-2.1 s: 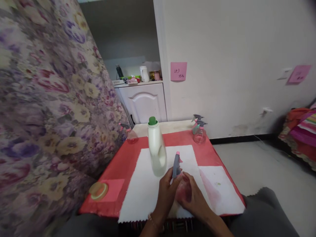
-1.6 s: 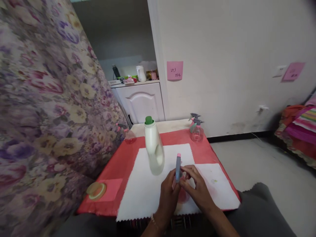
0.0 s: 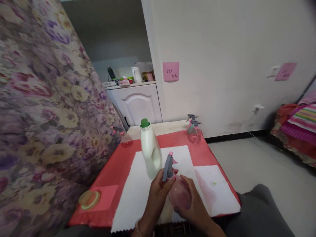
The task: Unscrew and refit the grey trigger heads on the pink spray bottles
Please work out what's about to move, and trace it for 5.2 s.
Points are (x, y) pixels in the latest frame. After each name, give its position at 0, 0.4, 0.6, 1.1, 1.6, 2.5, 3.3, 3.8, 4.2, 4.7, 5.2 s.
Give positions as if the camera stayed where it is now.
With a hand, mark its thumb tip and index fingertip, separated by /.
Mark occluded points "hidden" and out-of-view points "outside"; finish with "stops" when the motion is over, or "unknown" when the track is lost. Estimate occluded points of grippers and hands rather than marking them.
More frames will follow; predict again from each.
pink spray bottle: (180, 194) (180, 199) (180, 198) (181, 203) (188, 213) (187, 215) (175, 195) (176, 195) (181, 202) (179, 204) (180, 208)
grey trigger head: (168, 167) (165, 167) (163, 168) (164, 168) (168, 167) (169, 167) (149, 168) (154, 169) (161, 170) (160, 172) (162, 176)
left hand: (174, 178)/(176, 171) (170, 177)/(172, 170) (171, 177)/(171, 171) (171, 176)/(171, 171) (173, 179)/(177, 174) (172, 179)/(178, 180) (158, 175)/(162, 173) (161, 177)/(167, 175) (166, 181)/(172, 177) (167, 181)/(171, 176) (169, 185)/(172, 181)
right hand: (178, 208)/(182, 178) (177, 212)/(184, 182) (176, 212)/(185, 183) (179, 213)/(183, 183) (189, 214)/(174, 209) (196, 202)/(178, 199) (180, 203)/(178, 184) (188, 185)/(174, 185) (191, 184)/(175, 187) (188, 186)/(170, 191) (186, 188)/(167, 193)

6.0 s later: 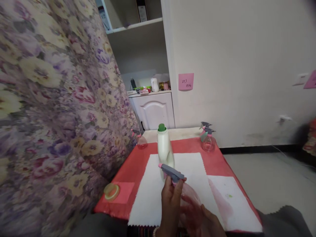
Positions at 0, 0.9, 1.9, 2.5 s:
pink spray bottle: (190, 206) (192, 207) (190, 208) (175, 222)
grey trigger head: (172, 173) (177, 172) (179, 179) (163, 184)
left hand: (180, 179)/(180, 178) (187, 183)/(187, 174) (185, 188)/(188, 186) (170, 193)/(174, 191)
right hand: (198, 201)/(184, 197) (198, 194)/(181, 205) (189, 195)/(176, 196) (180, 208)/(169, 216)

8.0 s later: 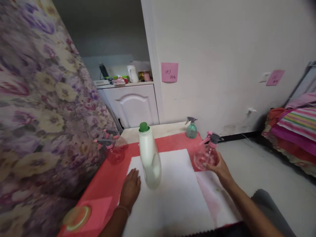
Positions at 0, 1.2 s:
pink spray bottle: (205, 157) (178, 209)
grey trigger head: (215, 138) (173, 186)
left hand: (139, 177)/(139, 172) (178, 209)/(171, 187)
right hand: (202, 168)/(206, 153) (179, 221)/(182, 193)

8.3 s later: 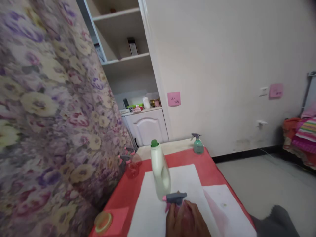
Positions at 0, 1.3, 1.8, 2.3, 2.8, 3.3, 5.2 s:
pink spray bottle: (182, 214) (184, 218) (186, 221) (185, 221) (187, 224) (187, 227) (185, 224)
grey trigger head: (176, 197) (176, 195) (174, 190) (172, 187) (175, 191) (170, 197) (149, 206)
right hand: (183, 217)/(183, 204) (183, 221)/(187, 204) (185, 230)/(184, 200) (185, 229)/(183, 200) (185, 226)/(183, 202) (184, 230)/(183, 207) outside

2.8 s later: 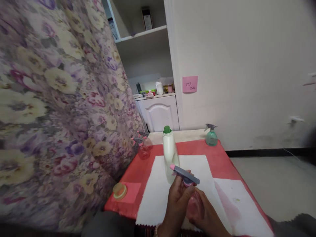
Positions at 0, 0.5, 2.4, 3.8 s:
grey trigger head: (186, 176) (182, 181) (157, 183) (157, 183)
left hand: (194, 185)/(190, 173) (188, 189)/(187, 176) (179, 212)/(176, 212) (176, 204)/(175, 208)
right hand: (192, 207)/(192, 186) (191, 211)/(191, 190) outside outside

